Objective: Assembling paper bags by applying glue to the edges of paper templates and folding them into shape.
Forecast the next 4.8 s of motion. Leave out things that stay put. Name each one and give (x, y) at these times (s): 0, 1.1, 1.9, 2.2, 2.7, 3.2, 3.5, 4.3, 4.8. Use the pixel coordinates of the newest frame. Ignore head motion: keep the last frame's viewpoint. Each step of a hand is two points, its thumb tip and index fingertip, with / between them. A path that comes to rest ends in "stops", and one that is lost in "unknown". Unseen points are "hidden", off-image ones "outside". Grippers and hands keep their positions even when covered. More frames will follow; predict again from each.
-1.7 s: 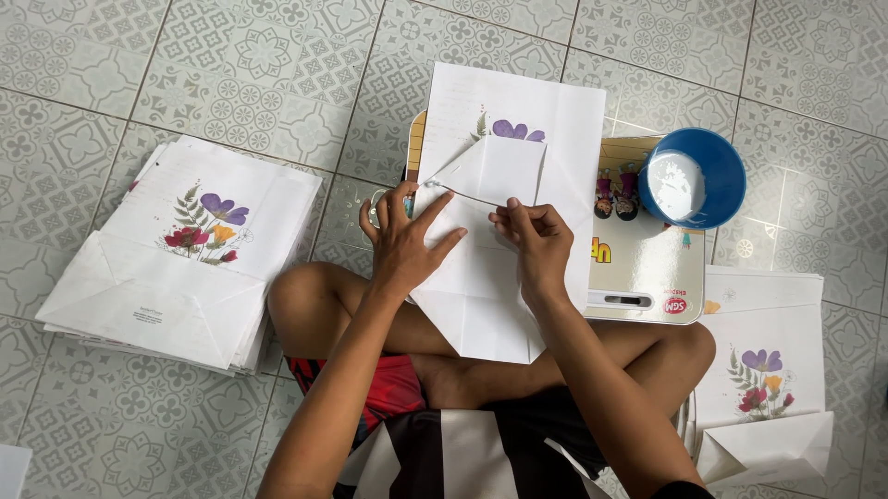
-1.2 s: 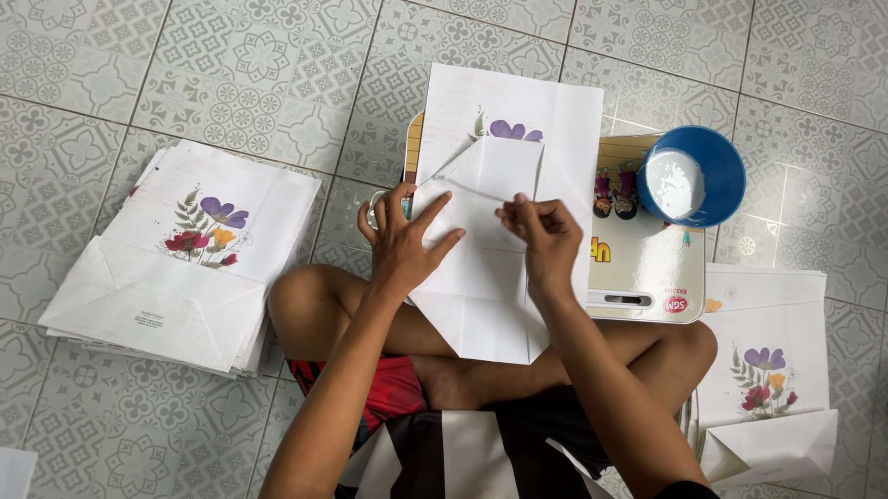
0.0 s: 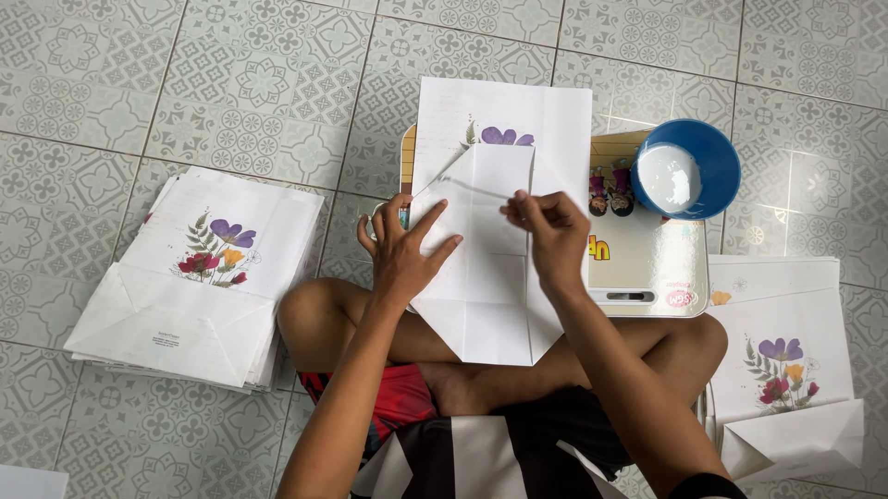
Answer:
thin glue applicator stick: (488, 193) (508, 166) (576, 184) (596, 223) (578, 195) (595, 213) (585, 212) (580, 205) (578, 199)
right hand: (520, 194)/(524, 207) (534, 171)/(535, 180) (617, 200)/(614, 211) (639, 240)/(637, 252) (619, 211)/(617, 223) (643, 235)/(640, 247) (628, 230)/(627, 242) (619, 217)/(617, 229) (621, 216)/(620, 224)

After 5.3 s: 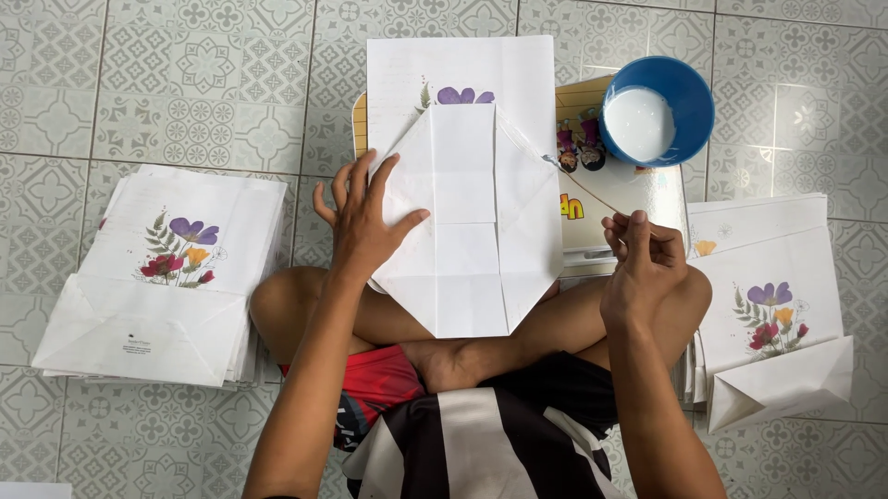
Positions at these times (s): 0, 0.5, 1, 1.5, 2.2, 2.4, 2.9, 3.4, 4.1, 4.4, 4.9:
white paper bag with flower print: (465, 186) (467, 189) (466, 183) (462, 172) (459, 166) (459, 163) (455, 160) (456, 170) (451, 125) (457, 128) (449, 136)
thin glue applicator stick: (588, 191) (573, 157) (438, 113) (461, 132) (465, 155) (478, 136) (447, 179) (479, 148) (486, 148) (510, 188) (553, 221)
left hand: (428, 212)/(398, 157) (433, 233)/(419, 194) (438, 202)/(426, 175) (437, 196)/(424, 165) (450, 206)/(421, 163) (445, 206)/(418, 162) (443, 204)/(416, 159) (459, 249)/(446, 216) (424, 153)/(394, 120) (422, 144)/(409, 120) (419, 220)/(415, 181)
right hand: (640, 214)/(637, 227) (649, 193)/(641, 203) (497, 117)/(472, 124) (511, 118)/(488, 121) (519, 133)/(502, 139) (538, 117)/(520, 121) (501, 144)/(489, 154) (533, 126)/(514, 134) (554, 132)/(536, 141) (574, 177)/(557, 183) (626, 218)/(614, 219)

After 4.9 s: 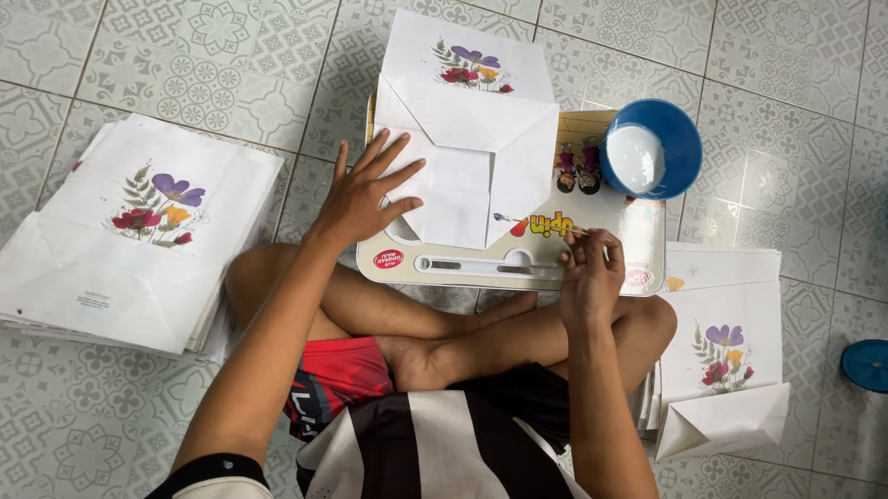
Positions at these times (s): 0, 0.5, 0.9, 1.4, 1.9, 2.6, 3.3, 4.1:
thin glue applicator stick: (542, 226) (544, 235) (569, 218) (539, 251) (583, 214) (551, 234) (502, 266) (526, 268)
right hand: (608, 231)/(597, 232) (606, 238)/(598, 241) (627, 236)/(620, 234) (588, 260)/(583, 260) (635, 229)/(621, 229) (603, 247)/(596, 247) (517, 293)/(519, 293) (545, 292)/(545, 292)

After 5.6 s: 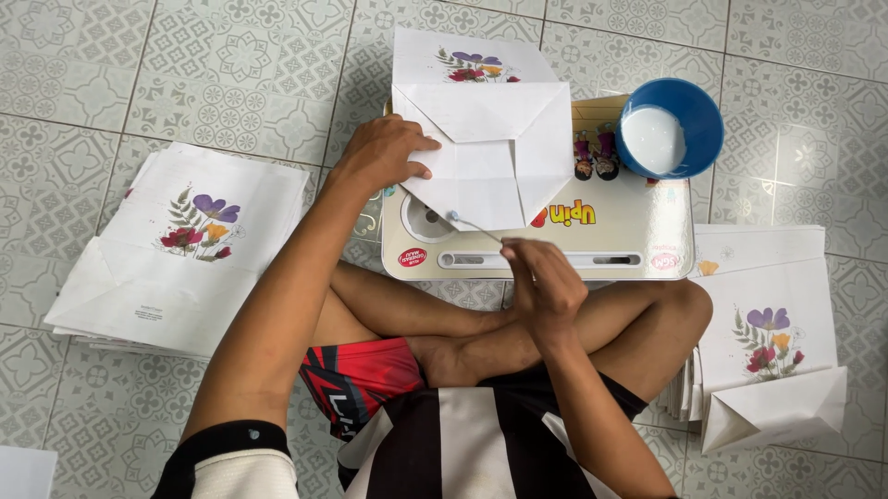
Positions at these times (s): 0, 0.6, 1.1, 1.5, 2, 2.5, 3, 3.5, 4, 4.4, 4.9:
thin glue applicator stick: (486, 233) (415, 179) (464, 211) (451, 194) (442, 189) (457, 194) (444, 181) (463, 213) (573, 225) (702, 151) (679, 155)
left hand: (430, 173)/(433, 150) (422, 176)/(431, 149) (420, 171)/(429, 146) (421, 171)/(430, 148) (420, 170)/(427, 148) (420, 169)/(427, 149) (419, 169)/(426, 151) (416, 164)/(426, 152) (441, 179)/(436, 146) (425, 212)/(441, 152) (418, 189)/(432, 156)
right hand: (506, 243)/(505, 243) (431, 181)/(427, 180) (495, 221)/(493, 220) (468, 198)/(467, 199) (458, 196)/(457, 195) (510, 240)/(506, 239) (458, 187)/(455, 185) (483, 221)/(480, 220) (591, 236)/(584, 242) (713, 162)/(720, 157) (570, 205)/(583, 158)

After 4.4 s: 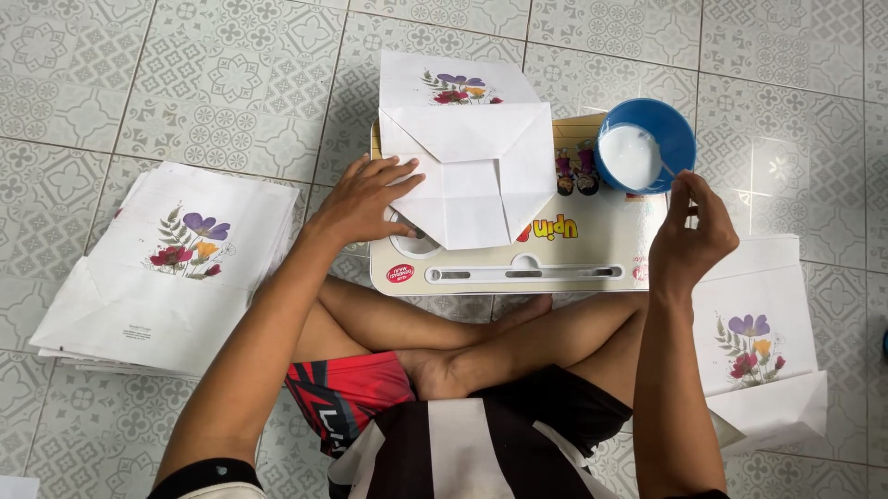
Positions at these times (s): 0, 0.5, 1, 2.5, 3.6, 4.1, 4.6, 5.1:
white paper bag with flower print: (465, 147) (461, 144) (458, 143) (470, 133) (471, 130) (465, 133) (443, 134) (459, 154)
left hand: (408, 237)/(421, 178) (400, 215)/(412, 182) (401, 221)/(406, 196) (476, 208)/(475, 175) (432, 261)/(423, 220) (479, 253)/(469, 212) (452, 251)/(454, 225) (433, 264)/(375, 217)
right hand: (678, 178)/(684, 173) (548, 223)/(557, 178) (537, 221)/(541, 168) (479, 220)/(474, 191) (535, 254)/(523, 222) (481, 241)/(479, 207) (473, 246)/(475, 218) (519, 102)/(542, 74)

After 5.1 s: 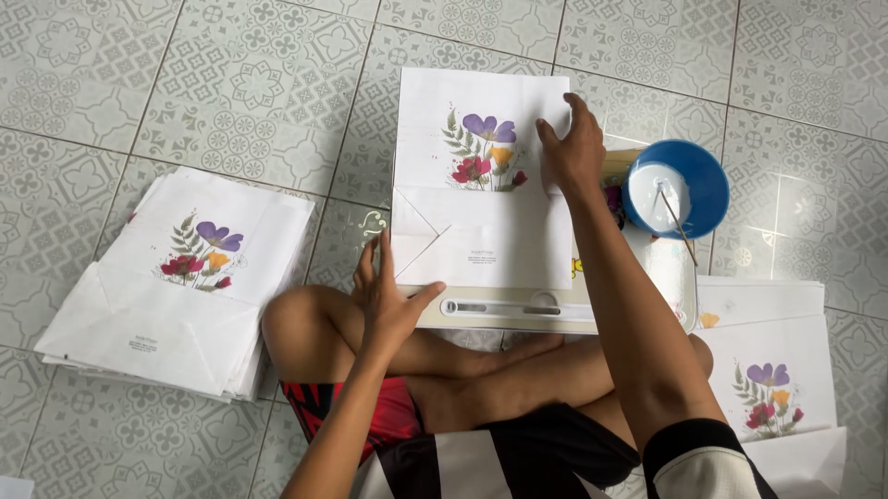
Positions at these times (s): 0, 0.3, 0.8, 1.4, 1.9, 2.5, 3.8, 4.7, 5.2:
white paper bag with flower print: (483, 180) (465, 184) (261, 214) (129, 277) (79, 279) (73, 275) (402, 332) hidden hidden
left hand: (442, 284)/(386, 230) (422, 289)/(375, 249) (236, 298)/(184, 277) (105, 319)/(63, 306) (152, 265)/(130, 236) (122, 293)/(105, 261) (668, 321)/(696, 327) (724, 334)/(735, 295) (736, 342)/(739, 312)
right hand: (542, 124)/(568, 97) (545, 132)/(558, 98) (411, 123)/(415, 98) (294, 214)/(292, 186) (175, 364)/(160, 301) (193, 387)/(167, 342) (728, 362)/(734, 343) (733, 496)/outside outside

